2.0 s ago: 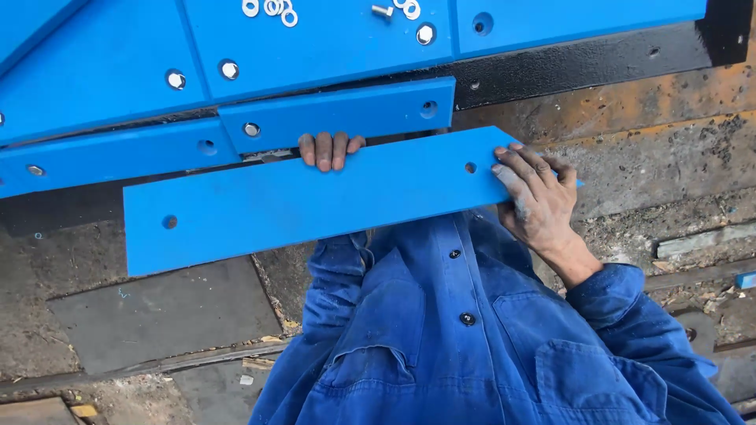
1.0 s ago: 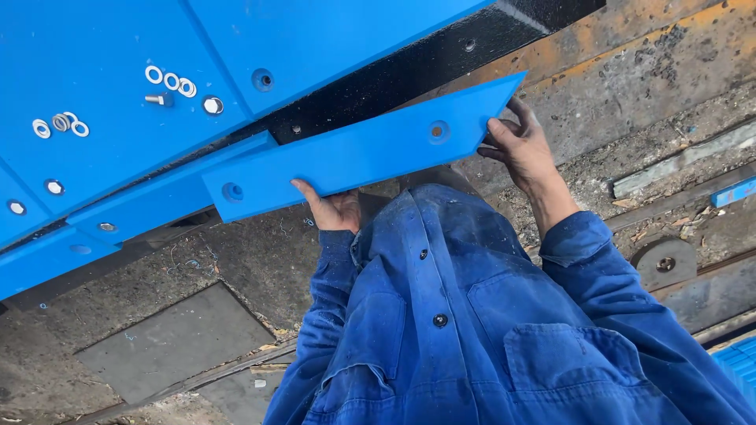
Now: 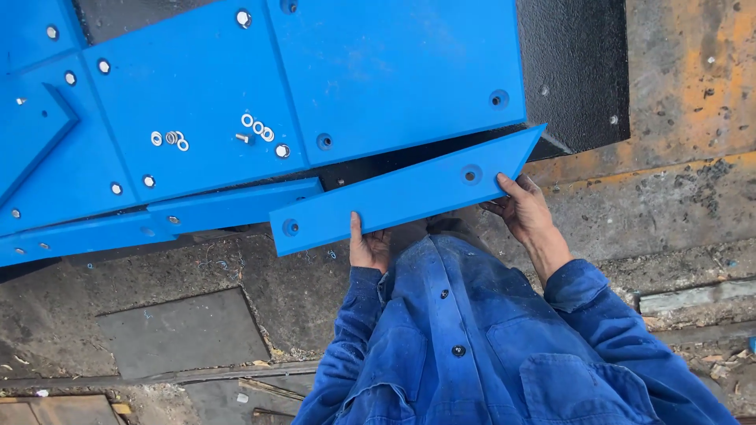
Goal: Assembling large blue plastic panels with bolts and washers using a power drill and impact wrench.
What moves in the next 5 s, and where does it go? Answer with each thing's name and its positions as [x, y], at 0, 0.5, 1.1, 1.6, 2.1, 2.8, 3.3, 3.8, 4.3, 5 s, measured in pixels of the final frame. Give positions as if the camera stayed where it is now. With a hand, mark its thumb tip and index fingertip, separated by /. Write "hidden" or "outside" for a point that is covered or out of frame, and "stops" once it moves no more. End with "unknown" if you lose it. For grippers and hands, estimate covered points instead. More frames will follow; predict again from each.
long blue plastic strip with pointed end: [402, 196] [374, 129] outside outside [408, 11] [362, 71] [317, 163] [293, 185] [317, 130] [369, 102]
left hand: [352, 218]/[364, 211] [312, 149]/[329, 144] outside outside [295, 59]/[330, 48] [323, 148]/[327, 129] [323, 235]/[319, 213] [314, 253]/[312, 234] [320, 201]/[318, 181] [316, 171]/[324, 148]
right hand: [503, 178]/[499, 171] [480, 107]/[480, 99] outside outside outside outside outside/[323, 5] [297, 11]/[299, 5] outside outside

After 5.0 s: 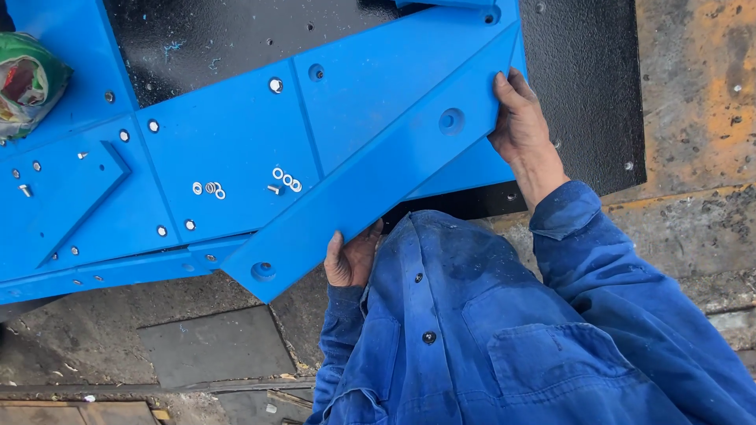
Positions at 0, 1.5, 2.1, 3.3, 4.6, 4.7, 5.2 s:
long blue plastic strip with pointed end: [378, 179] [411, 163] outside hidden hidden hidden hidden
long blue plastic strip with pointed end: [78, 201] [78, 201] [78, 201] hidden [89, 213] [92, 215] [113, 197]
left hand: [333, 240]/[340, 213] [277, 231]/[286, 211] [365, 172]/[363, 157] [330, 232]/[332, 228] [134, 173]/[111, 186] [136, 177]/[113, 189] [142, 182]/[113, 193]
right hand: [501, 77]/[492, 64] [538, 106]/[542, 90] outside [463, 82]/[467, 80] [223, 179]/[214, 154] [191, 165]/[176, 145] unknown

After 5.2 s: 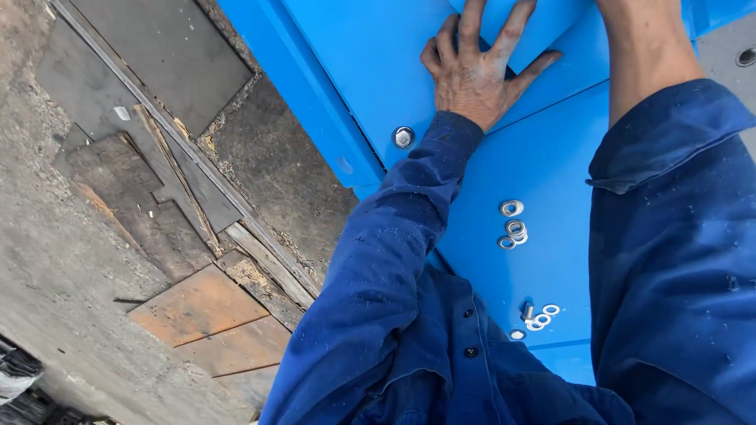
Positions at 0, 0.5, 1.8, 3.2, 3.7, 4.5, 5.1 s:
long blue plastic strip with pointed end: [520, 24] hidden hidden [528, 383] [529, 385] stops
silver hex bolt: hidden [622, 345] outside hidden hidden hidden outside
silver hex bolt: [528, 311] [528, 311] [528, 311] [528, 311] [528, 311] [528, 311] [572, 293]
silver flat washer: [552, 309] [552, 309] [552, 309] [552, 309] [552, 309] [552, 309] [573, 299]
left hand: [552, 58]/[529, 4] outside unknown

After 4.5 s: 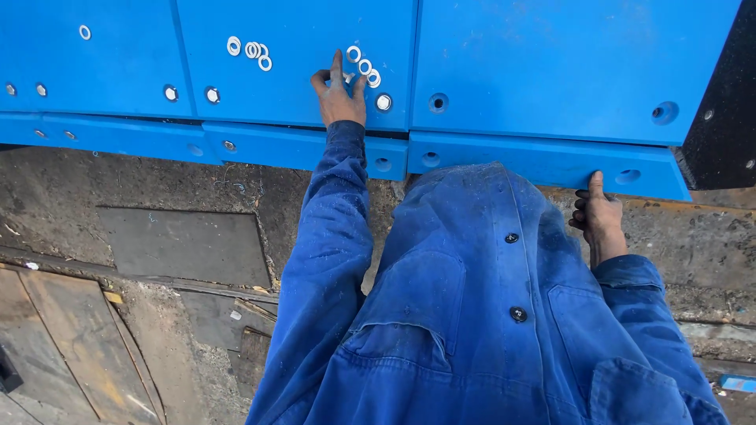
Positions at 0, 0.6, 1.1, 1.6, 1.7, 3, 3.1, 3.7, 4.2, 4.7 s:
long blue plastic strip with pointed end: [543, 163] [555, 161] [555, 161] [555, 161] [555, 161] [555, 161] [555, 161] [555, 161] [559, 156] [561, 143]
silver hex bolt: hidden [557, 188] [539, 191] [528, 181] [528, 174] [585, 201] [585, 202] [583, 193] [612, 211] [642, 189]
silver hex bolt: [348, 78] [351, 61] hidden hidden hidden [533, 196] [537, 200] [543, 166] [553, 19] [553, 19]
silver flat washer: [353, 53] [365, 63] [349, 41] [350, 46] [358, 47] [585, 196] [604, 209] [609, 207] [630, 223] [662, 202]
left hand: [358, 79]/[333, 56] [358, 58]/[353, 47] [354, 50]/[346, 34] [352, 51]/[341, 45] [361, 50]/[354, 48] [571, 184]/[565, 175] [579, 192]/[574, 171] [567, 170]/[581, 152] [527, 194]/[592, 158] [529, 178]/[589, 134]
right hand: [598, 172]/[580, 195] [552, 189]/[560, 178] [539, 192]/[548, 183] [531, 189]/[543, 177] [532, 183]/[544, 169] [580, 211]/[593, 203] [578, 211]/[590, 204] [576, 205]/[586, 193] [608, 219]/[612, 217] [630, 192]/[643, 194]

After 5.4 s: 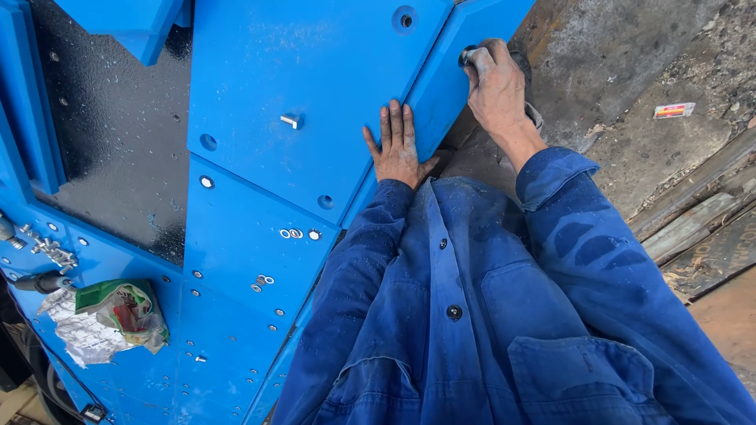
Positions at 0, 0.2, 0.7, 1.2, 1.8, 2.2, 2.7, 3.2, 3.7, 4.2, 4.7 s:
left hand: [441, 163]/[406, 107] [437, 166]/[407, 107] [431, 171]/[409, 108] [428, 168]/[407, 109] [430, 169]/[402, 119] [429, 169]/[402, 119] [434, 175]/[402, 121] [434, 175]/[403, 120] [435, 175]/[403, 121] [433, 170]/[403, 124] [422, 160]/[403, 124]
right hand: [469, 68]/[474, 58] [466, 71]/[472, 58] [467, 72]/[477, 59] [463, 73]/[482, 56] [461, 68]/[486, 62] [465, 72]/[482, 56] [467, 73]/[488, 65] [468, 67]/[495, 60] [464, 67]/[491, 61] [466, 79]/[483, 59] [471, 71]/[491, 64]

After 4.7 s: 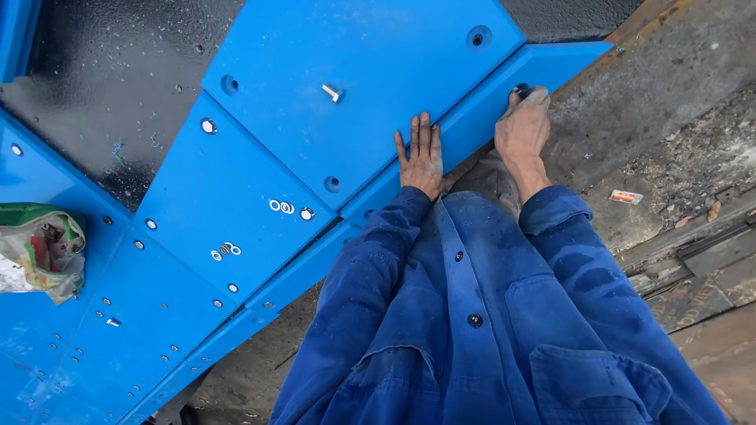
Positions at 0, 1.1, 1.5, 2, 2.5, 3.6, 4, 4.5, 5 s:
left hand: [437, 164]/[433, 124] [450, 169]/[434, 124] stops
right hand: [512, 94]/[532, 94] [512, 96]/[530, 83] [509, 97]/[528, 83] [510, 95]/[528, 81] [516, 97]/[526, 81] [512, 93]/[528, 81] [511, 91]/[528, 79] [508, 94]/[524, 80] [511, 101]/[517, 87]

